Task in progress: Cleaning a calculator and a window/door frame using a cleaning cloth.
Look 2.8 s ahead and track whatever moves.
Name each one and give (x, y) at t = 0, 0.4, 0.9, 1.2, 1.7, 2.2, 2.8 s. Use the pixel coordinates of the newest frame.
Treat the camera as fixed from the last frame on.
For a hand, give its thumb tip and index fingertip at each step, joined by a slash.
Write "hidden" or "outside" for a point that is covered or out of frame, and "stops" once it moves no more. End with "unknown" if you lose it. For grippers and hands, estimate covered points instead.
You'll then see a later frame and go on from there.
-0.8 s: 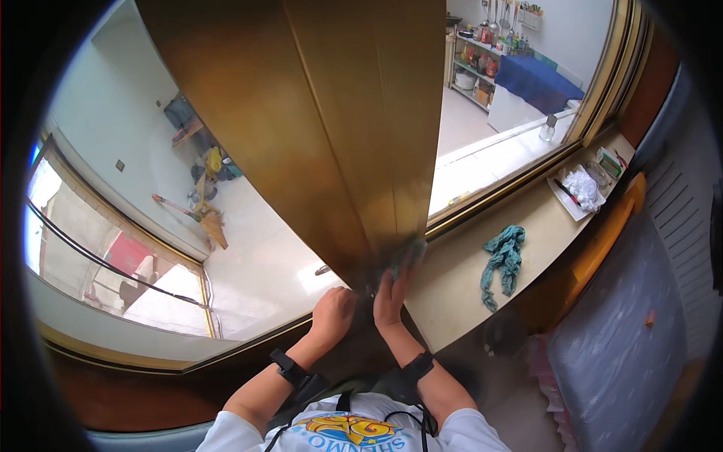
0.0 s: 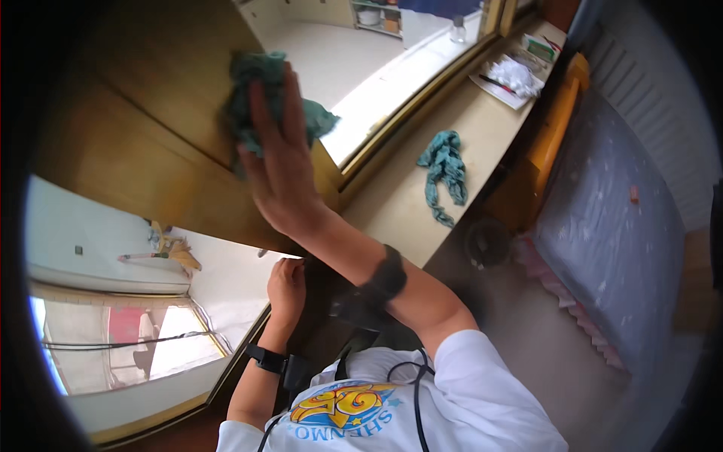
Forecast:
crumpled teal cleaning cloth: (267, 104) (353, 172) (400, 142) (405, 138) (347, 179) (354, 178) (360, 178)
right hand: (279, 157)/(297, 102) (335, 187)/(355, 165) (386, 149)/(404, 136) (393, 147)/(408, 133) (334, 204)/(351, 174) (341, 198)/(358, 174) (344, 199)/(362, 173)

